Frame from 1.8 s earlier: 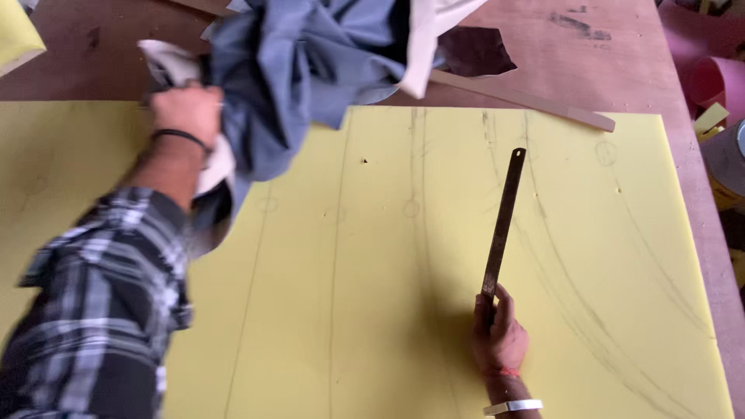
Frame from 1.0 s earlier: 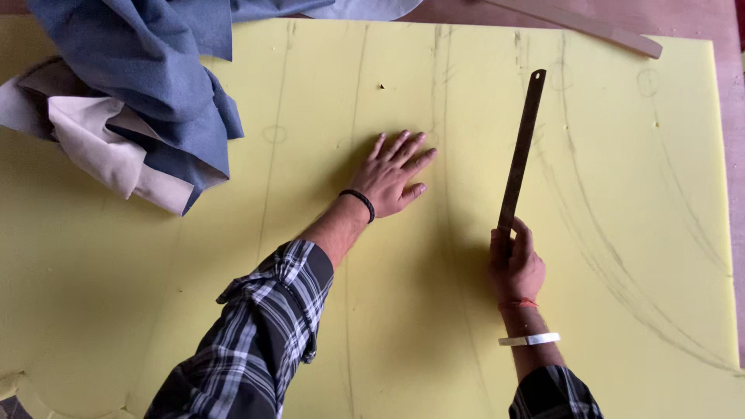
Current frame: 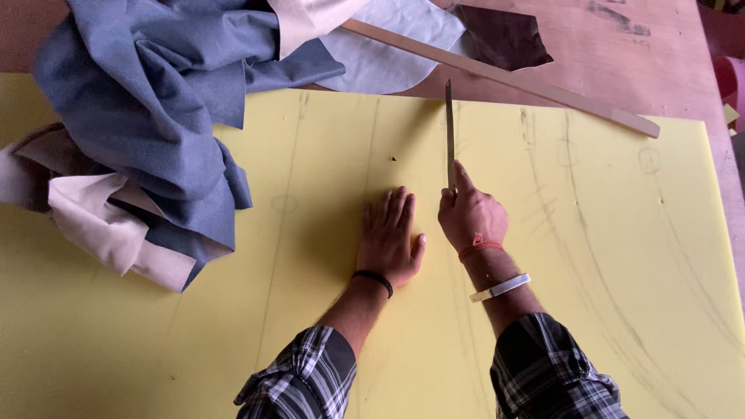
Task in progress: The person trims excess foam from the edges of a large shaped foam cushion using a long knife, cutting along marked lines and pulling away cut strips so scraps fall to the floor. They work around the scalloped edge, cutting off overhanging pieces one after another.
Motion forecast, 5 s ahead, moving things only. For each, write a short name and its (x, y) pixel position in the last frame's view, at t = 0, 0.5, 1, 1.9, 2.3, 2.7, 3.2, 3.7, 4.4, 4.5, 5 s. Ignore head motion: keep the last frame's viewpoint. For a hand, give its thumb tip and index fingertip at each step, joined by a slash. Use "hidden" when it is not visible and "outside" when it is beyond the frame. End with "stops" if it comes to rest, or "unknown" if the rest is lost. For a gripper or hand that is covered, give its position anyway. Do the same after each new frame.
long hacksaw-blade knife: (451, 145) (455, 151) (476, 200) (420, 309) (428, 328) (574, 301) (551, 288) (601, 149) (537, 49) stops
left hand: (421, 238)/(407, 195) (422, 239)/(407, 195) (421, 238)/(407, 195) (436, 310)/(432, 289) (449, 334)/(449, 314) (468, 336)/(450, 301) (460, 325)/(437, 282) (461, 335)/(439, 289) (469, 344)/(444, 299) (472, 343)/(442, 297) (191, 346)/(198, 340)
right hand: (447, 194)/(457, 164) (447, 204)/(455, 173) (474, 282)/(485, 262) (538, 413)/(480, 412) outside outside (555, 392)/(547, 380) (649, 286)/(634, 270) (474, 324)/(463, 291) (457, 327)/(448, 300) (195, 331)/(195, 312)

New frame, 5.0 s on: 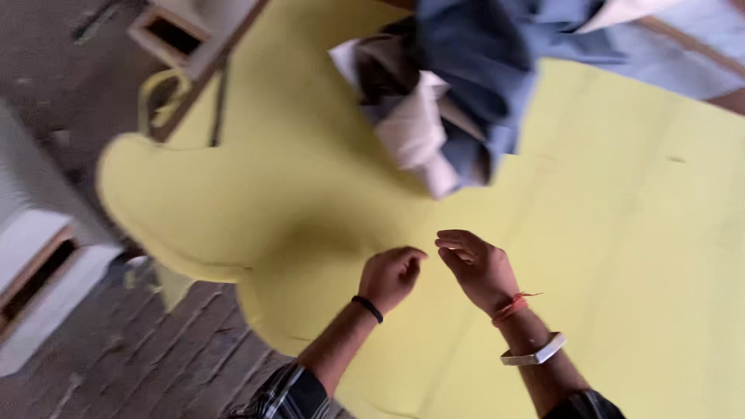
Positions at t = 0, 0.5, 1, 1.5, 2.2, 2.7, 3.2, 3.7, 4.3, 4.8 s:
long hacksaw-blade knife: (220, 102) (224, 94) (369, 157) outside outside outside outside (733, 179) (730, 237) (732, 297)
left hand: (415, 262)/(422, 260) (230, 143)/(215, 142) (371, 269)/(374, 259) (648, 317)/(645, 272) (628, 308)/(630, 267) (636, 314)/(635, 271) (638, 316)/(638, 274) (644, 316)/(642, 272) (654, 311)/(654, 266) (656, 306)/(656, 262)
right hand: (444, 251)/(443, 236) (341, 202)/(343, 206) (369, 251)/(367, 242) outside/(723, 411) (714, 220)/(744, 196) (711, 213)/(737, 190) (708, 217)/(734, 192) (695, 242)/(717, 213) (699, 297)/(721, 266) (707, 368)/(726, 337)

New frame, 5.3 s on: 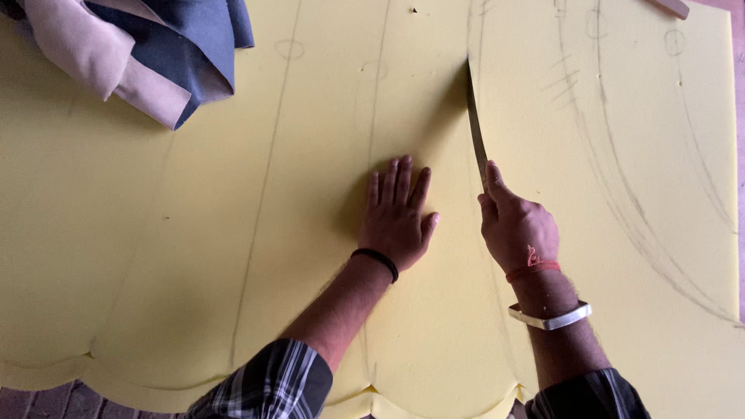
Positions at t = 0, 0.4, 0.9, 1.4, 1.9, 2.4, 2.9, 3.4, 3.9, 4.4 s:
long hacksaw-blade knife: (476, 130) (475, 150) (481, 215) (482, 215) (495, 267) (506, 273) (491, 267) (498, 295) (506, 331) (516, 369)
left hand: (435, 215)/(424, 169) (436, 215)/(423, 167) (438, 227)/(423, 181) (446, 270)/(427, 224) (443, 310)/(428, 263) (439, 306)/(422, 258) (430, 294)/(418, 250) stops
right hand: (482, 197)/(486, 163) (479, 225)/(484, 190) (493, 292)/(497, 256) (497, 290)/(499, 257) (516, 350)/(520, 315) (529, 348)/(537, 305) (512, 342)/(512, 307) (523, 383)/(524, 348) outside/(536, 390) outside

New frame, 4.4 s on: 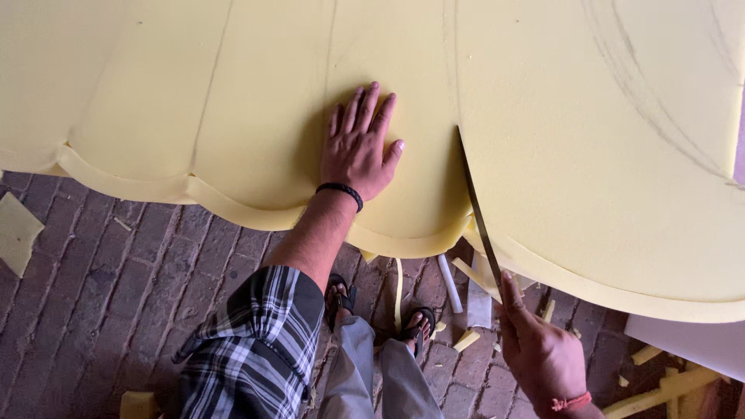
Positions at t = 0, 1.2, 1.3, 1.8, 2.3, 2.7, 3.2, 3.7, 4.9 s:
long hacksaw-blade knife: (481, 221) (546, 216) (545, 192) (513, 113) outside outside outside outside (453, 10)
left hand: (398, 145)/(388, 94) (427, 137)/(426, 100) (426, 138)/(423, 104) (428, 145)/(429, 98) outside outside outside outside (407, 108)/(394, 51)
right hand: (496, 313)/(503, 272) (527, 304)/(547, 285) (527, 292)/(543, 273) (512, 206)/(525, 191) outside outside outside outside (455, 71)/(458, 33)

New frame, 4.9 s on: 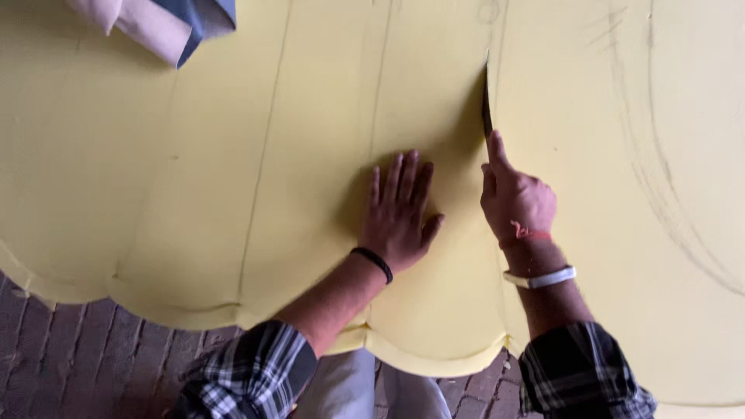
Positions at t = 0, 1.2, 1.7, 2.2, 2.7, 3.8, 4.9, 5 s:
long hacksaw-blade knife: (487, 111) (502, 143) (488, 171) (492, 221) (496, 248) (508, 365) (609, 114) (610, 92)
left hand: (438, 211)/(425, 156) (440, 212)/(425, 160) (442, 213)/(427, 160) (440, 211)/(425, 158) (462, 241)/(435, 181) (461, 254)/(438, 195) (481, 237)/(468, 232) (476, 211)/(458, 209)
right hand: (486, 170)/(491, 135) (508, 188)/(523, 153) (493, 234)/(498, 204) (498, 282)/(503, 251) (504, 304)/(510, 274) outside/(524, 400) (576, 185)/(608, 159) (578, 158)/(611, 132)

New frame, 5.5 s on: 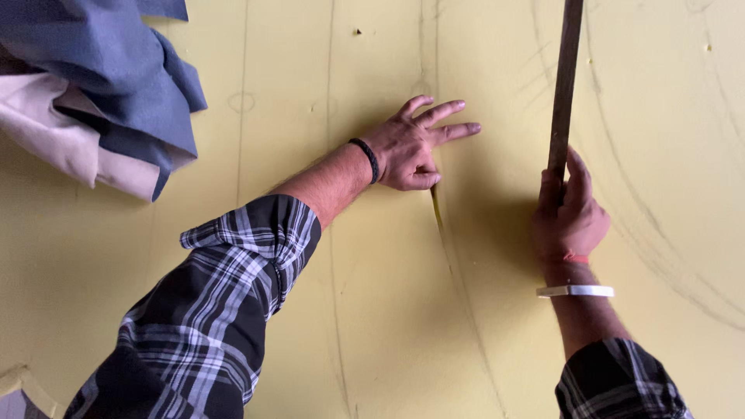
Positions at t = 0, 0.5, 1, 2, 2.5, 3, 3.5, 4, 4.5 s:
long hacksaw-blade knife: (565, 91) (573, 97) (556, 120) (543, 102) (540, 120) (534, 118) (554, 76) (447, 231) (447, 229)
left hand: (430, 175)/(415, 182) (428, 81)/(415, 82) outside (425, 131)/(406, 125) (434, 244)/(426, 224) (477, 339)/(456, 306) (465, 374)/(468, 345) (416, 207)/(410, 172) (418, 206)/(412, 172)
right hand: (549, 172)/(569, 154) (554, 195)/(574, 173) (550, 205)/(567, 185) (541, 177)/(554, 160) (536, 154)/(546, 136) (535, 142)/(541, 128) (546, 144)/(557, 128) (463, 315)/(476, 283) (460, 316)/(469, 283)

